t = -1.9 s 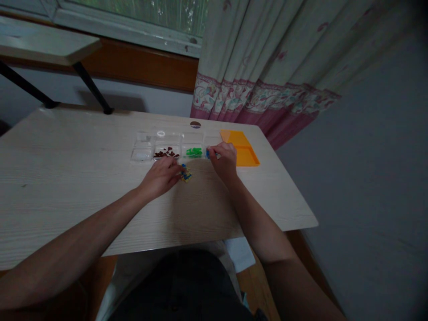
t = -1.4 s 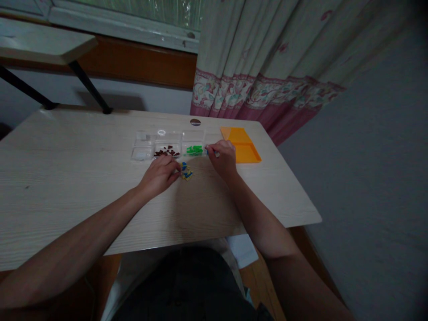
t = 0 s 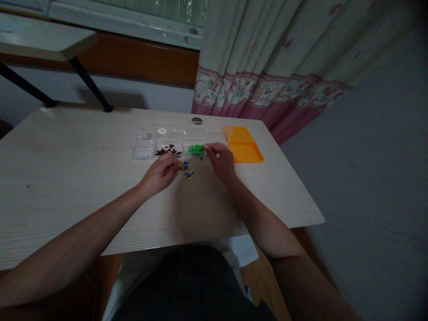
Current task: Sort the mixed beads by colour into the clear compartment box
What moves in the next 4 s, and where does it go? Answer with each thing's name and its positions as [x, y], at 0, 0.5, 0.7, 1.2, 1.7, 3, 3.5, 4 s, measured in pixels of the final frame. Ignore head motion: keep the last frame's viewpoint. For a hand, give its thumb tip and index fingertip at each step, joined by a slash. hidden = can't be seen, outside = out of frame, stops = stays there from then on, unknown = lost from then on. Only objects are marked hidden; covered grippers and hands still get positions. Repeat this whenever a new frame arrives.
metal tweezers: [213, 152] [207, 160] [205, 161] [194, 167] [195, 167] [195, 165] [210, 152] [224, 146]
left hand: [180, 165]/[182, 169] [162, 159]/[167, 158] [162, 165]/[166, 164] [175, 170]/[180, 163] [170, 165]/[174, 162] [178, 169]/[183, 163] stops
right hand: [205, 146]/[202, 150] [204, 159]/[203, 159] [202, 160]/[201, 160] [189, 167]/[188, 165] [190, 167]/[188, 165] [189, 164]/[190, 165] [201, 149]/[201, 154] [220, 144]/[220, 146]

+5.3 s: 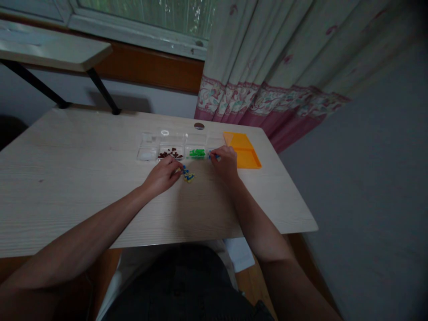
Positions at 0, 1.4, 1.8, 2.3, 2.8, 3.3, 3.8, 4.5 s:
metal tweezers: [216, 157] [203, 169] [196, 172] [198, 174] [193, 168] [197, 171] [200, 168] [220, 156]
blue bead: hidden hidden hidden [186, 167] [183, 166] [186, 166] [190, 166] [213, 153]
left hand: [181, 172]/[184, 168] [185, 173]/[182, 172] [186, 167]/[181, 172] [185, 165]/[183, 172] [183, 160]/[181, 169] [186, 166]/[185, 172] [185, 166]/[186, 171] [181, 163]/[185, 165]
right hand: [210, 153]/[210, 155] [196, 164]/[196, 164] [190, 172]/[185, 164] [189, 171]/[186, 170] [189, 170]/[184, 169] [193, 171]/[187, 168] [195, 169]/[189, 166] [214, 153]/[214, 153]

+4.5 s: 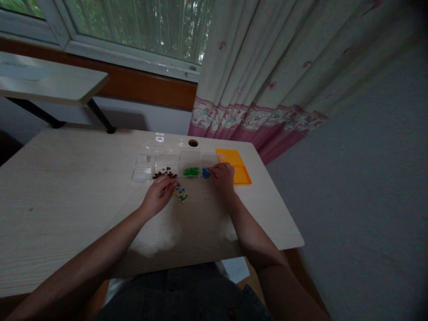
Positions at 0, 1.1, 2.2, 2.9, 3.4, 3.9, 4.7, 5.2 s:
metal tweezers: [213, 173] [214, 175] [212, 176] [208, 179] [188, 192] [188, 193] [189, 195] [212, 176]
blue bead: hidden hidden hidden hidden hidden [178, 186] [178, 188] [205, 172]
left hand: [175, 185]/[179, 185] [177, 195]/[183, 193] [180, 199]/[181, 197] [181, 193]/[181, 192] [174, 179]/[172, 182] [177, 185]/[176, 180] [177, 186]/[178, 180] [172, 180]/[172, 177]
right hand: [208, 170]/[208, 170] [208, 170]/[206, 172] [206, 171]/[205, 174] [201, 175]/[201, 176] [182, 192]/[176, 181] [181, 193]/[177, 182] [183, 191]/[179, 190] [207, 171]/[205, 169]

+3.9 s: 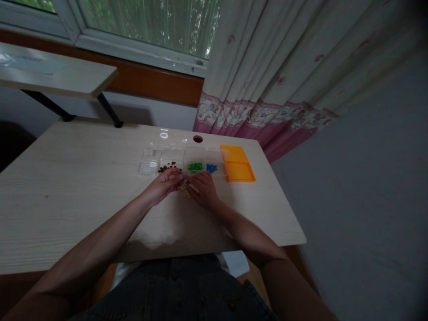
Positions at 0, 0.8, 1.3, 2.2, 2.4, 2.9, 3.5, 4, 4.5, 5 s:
metal tweezers: [193, 187] [193, 189] [216, 171] [215, 172] [212, 173] [210, 175] stops
blue bead: [183, 180] [183, 182] [210, 167] hidden hidden hidden hidden hidden hidden hidden
left hand: [182, 178]/[181, 174] [182, 179]/[183, 174] [177, 173]/[177, 171] [180, 182]/[183, 179] [180, 184]/[183, 179] [182, 184]/[184, 180] [181, 185]/[183, 183] [186, 190]/[189, 186] [188, 192]/[189, 189] [188, 191]/[187, 189]
right hand: [186, 186]/[182, 176] [188, 185]/[184, 184] [211, 166]/[209, 165] [210, 167]/[206, 164] [208, 169]/[204, 167] [206, 170]/[202, 168] stops

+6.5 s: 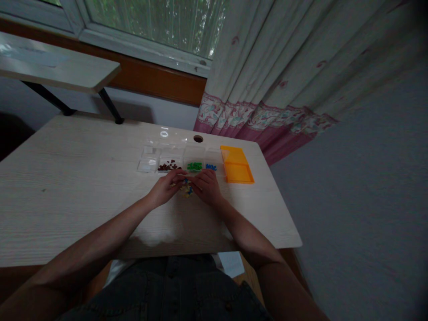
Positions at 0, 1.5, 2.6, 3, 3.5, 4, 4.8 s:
metal tweezers: [195, 185] [215, 169] [212, 172] [210, 173] [209, 174] [205, 178] [193, 186]
left hand: [184, 183]/[186, 173] [178, 177]/[182, 172] [185, 188]/[187, 181] [186, 185]/[186, 182] [185, 186]/[186, 183] [185, 178]/[183, 180] [185, 179]/[180, 185]
right hand: [190, 184]/[186, 178] [211, 166]/[211, 165] [207, 168]/[206, 168] [204, 169]/[203, 169] [204, 169]/[203, 170] [199, 174]/[197, 173] [187, 186]/[183, 181]

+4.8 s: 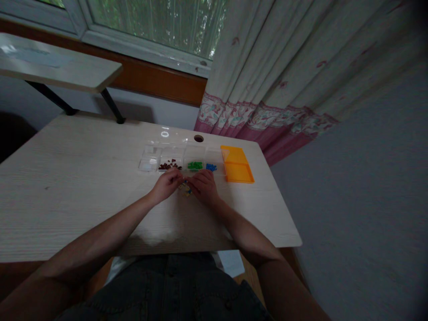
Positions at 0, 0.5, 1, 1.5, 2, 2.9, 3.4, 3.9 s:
metal tweezers: [193, 185] [193, 185] [203, 180] [214, 170] [214, 171] [211, 172] [210, 173] [192, 183]
blue bead: [183, 179] [183, 179] [195, 173] [208, 167] hidden hidden hidden hidden
left hand: [185, 178]/[180, 184] [185, 177]/[181, 183] [178, 172]/[180, 177] [178, 172]/[179, 177] [179, 177]/[180, 177] [181, 185]/[182, 184] [181, 181]/[181, 182] [183, 175]/[181, 178]
right hand: [188, 185]/[184, 180] [188, 185]/[184, 181] [199, 176]/[195, 172] [211, 168]/[209, 166] [210, 166]/[208, 165] [207, 169]/[205, 168] [205, 169]/[203, 169] [187, 183]/[183, 178]

